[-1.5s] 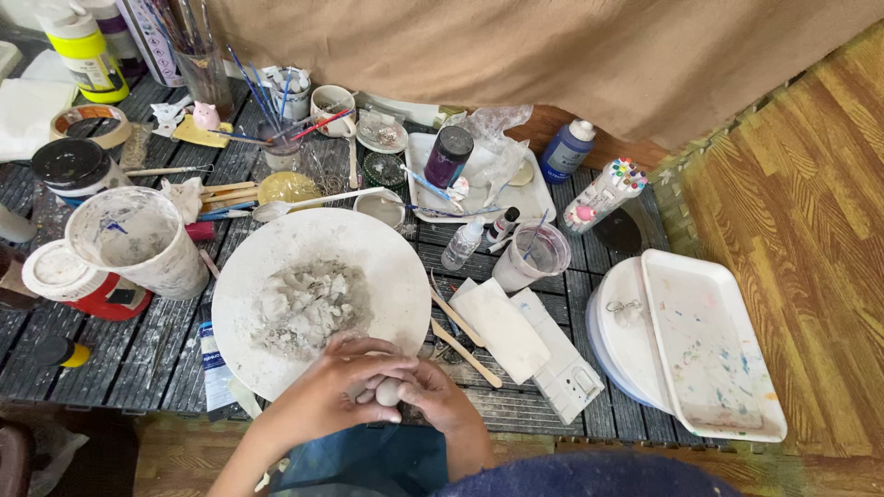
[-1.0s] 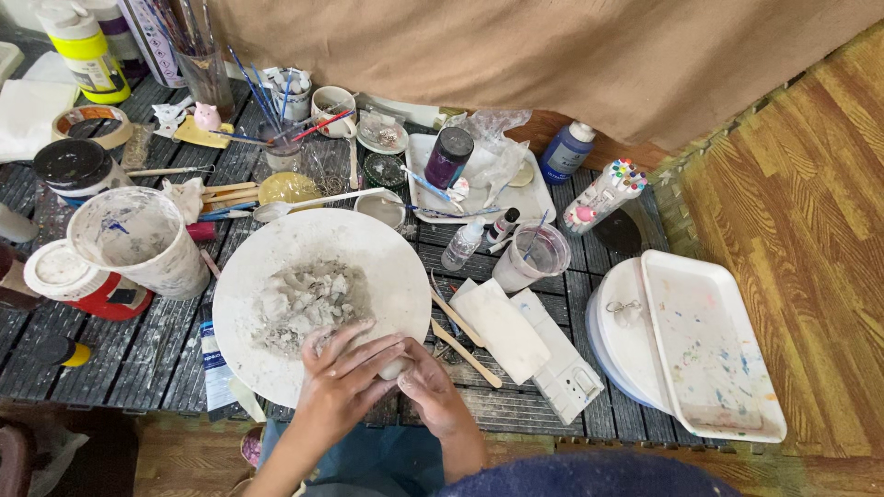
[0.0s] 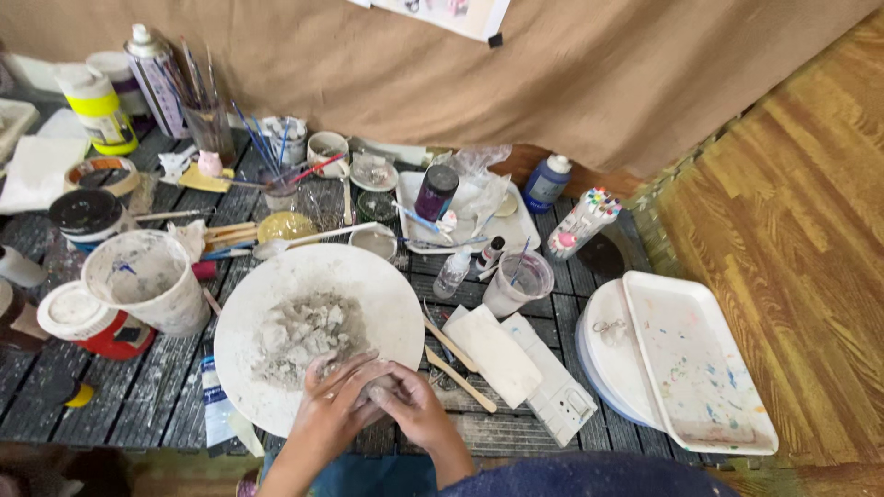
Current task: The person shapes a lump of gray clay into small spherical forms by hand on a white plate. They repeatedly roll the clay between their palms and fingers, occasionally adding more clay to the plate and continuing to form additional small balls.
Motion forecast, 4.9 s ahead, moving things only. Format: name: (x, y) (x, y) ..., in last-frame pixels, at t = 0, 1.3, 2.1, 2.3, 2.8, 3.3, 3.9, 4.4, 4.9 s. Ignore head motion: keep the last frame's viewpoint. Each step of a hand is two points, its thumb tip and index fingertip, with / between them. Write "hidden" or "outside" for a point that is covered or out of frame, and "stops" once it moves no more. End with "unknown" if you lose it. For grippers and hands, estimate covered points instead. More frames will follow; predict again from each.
gray clay ball: (383, 388) (374, 371) (369, 374) (371, 376) stops
left hand: (383, 406)/(381, 364) (376, 388)/(361, 340) (378, 390)/(345, 346) (380, 394)/(351, 352) (373, 397)/(345, 361) (378, 408)/(360, 366) (374, 406)/(363, 364) (377, 403)/(367, 360) (380, 405)/(360, 354)
right hand: (377, 389)/(372, 371) (374, 387)/(375, 354) (388, 373)/(368, 360) (392, 371)/(370, 360) (375, 386)/(370, 366) (373, 385)/(367, 369) (371, 395)/(370, 362) (379, 386)/(374, 361) (391, 371)/(366, 362)

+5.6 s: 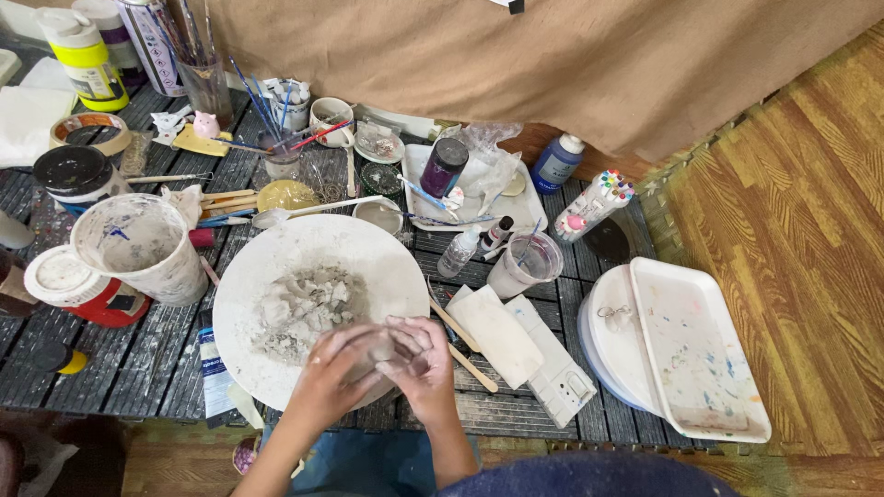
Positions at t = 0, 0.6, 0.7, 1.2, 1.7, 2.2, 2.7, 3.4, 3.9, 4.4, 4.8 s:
gray clay ball: (381, 349) (383, 351) (385, 350) (389, 355) (383, 362) (379, 357) (376, 356) (372, 342) (375, 342) (314, 350) (260, 337)
left hand: (383, 377)/(380, 338) (379, 370)/(369, 330) (379, 369)/(368, 332) (395, 381)/(385, 340) (385, 377)/(383, 342) (390, 389)/(376, 335) (385, 375)/(367, 329) (369, 368)/(371, 335) (378, 374)/(373, 328) (332, 357)/(315, 326) (270, 344)/(250, 316)
right hand: (382, 365)/(404, 322) (379, 367)/(388, 337) (384, 364)/(389, 338) (407, 345)/(382, 339) (402, 350)/(376, 348) (399, 349)/(374, 343) (394, 354)/(382, 338) (376, 359)/(385, 342) (390, 348)/(391, 340) (361, 307)/(362, 292) (315, 306)/(319, 292)

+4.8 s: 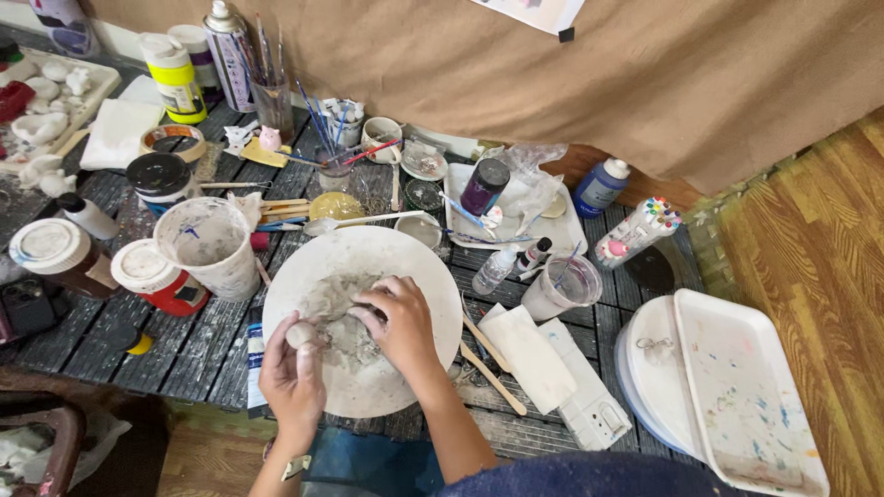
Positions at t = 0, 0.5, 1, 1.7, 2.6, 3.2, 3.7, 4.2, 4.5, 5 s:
gray clay ball: (301, 334) (319, 331) (358, 343) (365, 350) (377, 356) (381, 358) (387, 363) (383, 365) stops
small pinch of gray clay: (358, 309) (394, 303) (426, 329) (430, 350) (407, 360) (394, 363) hidden hidden hidden hidden
left hand: (309, 342)/(294, 314) (330, 343)/(311, 314) (368, 356)/(355, 325) (375, 363)/(363, 330) (384, 374)/(379, 338) (382, 375)/(379, 344) (389, 387)/(382, 357) stops
right hand: (353, 310)/(358, 297) (394, 308)/(392, 299) (427, 329)/(420, 323) (428, 346)/(429, 341) (403, 359)/(407, 349) (387, 365)/(396, 352) (392, 374)/(396, 343) (400, 368)/(395, 354) (389, 380)/(397, 360) (395, 373)/(398, 362)

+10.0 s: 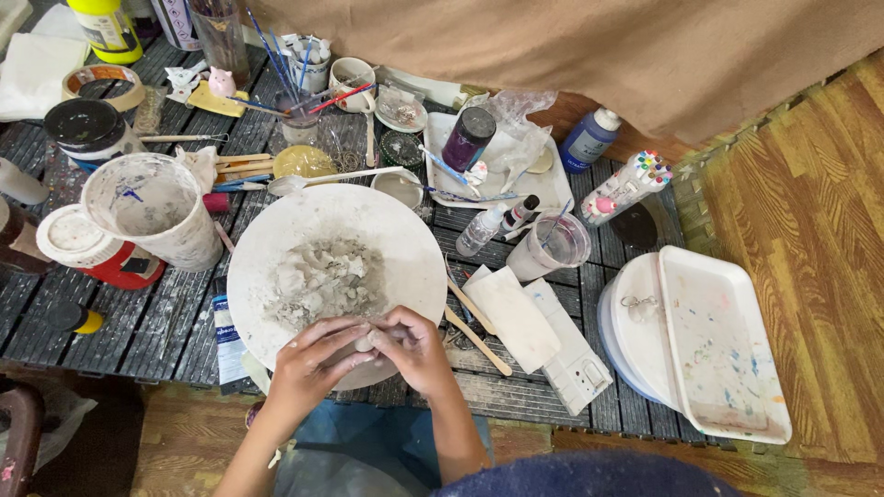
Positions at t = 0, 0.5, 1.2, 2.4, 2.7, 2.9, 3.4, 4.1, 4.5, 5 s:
gray clay ball: (367, 340) (362, 337) (345, 321) stops
left hand: (365, 360)/(362, 325) (366, 359)/(355, 325) (352, 341)/(346, 304) (349, 340)/(343, 303) (350, 342)/(344, 302) (353, 344)/(347, 304) (353, 341)/(340, 306) (356, 344)/(335, 307) (355, 340)/(341, 311) (354, 342)/(342, 311)
right hand: (373, 335)/(375, 334) (371, 339)/(372, 330) (370, 284)/(368, 269) (362, 336)/(366, 323) (357, 333)/(350, 312) (365, 340)/(358, 324) (361, 347)/(362, 326) (377, 317)/(374, 306) (370, 336)/(361, 320) (384, 334)/(368, 316)

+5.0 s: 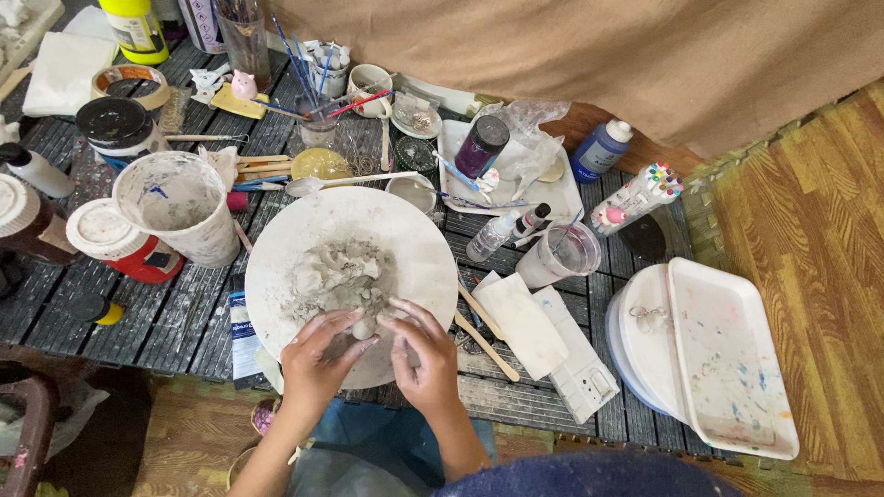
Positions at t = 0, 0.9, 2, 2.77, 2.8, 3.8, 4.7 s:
gray clay ball: (363, 327) (360, 324) (417, 329) hidden hidden hidden hidden
left hand: (368, 344)/(357, 313) (362, 341)/(353, 309) (426, 361)/(424, 310) (386, 313)/(419, 284) (390, 311)/(421, 287) (322, 298)/(380, 258) (369, 321)/(415, 267)
right hand: (398, 337)/(383, 319) (398, 354)/(377, 334) (441, 288)/(408, 265) (415, 399)/(423, 296) (416, 393)/(419, 290) (357, 354)/(383, 289) (417, 450)/(432, 347)

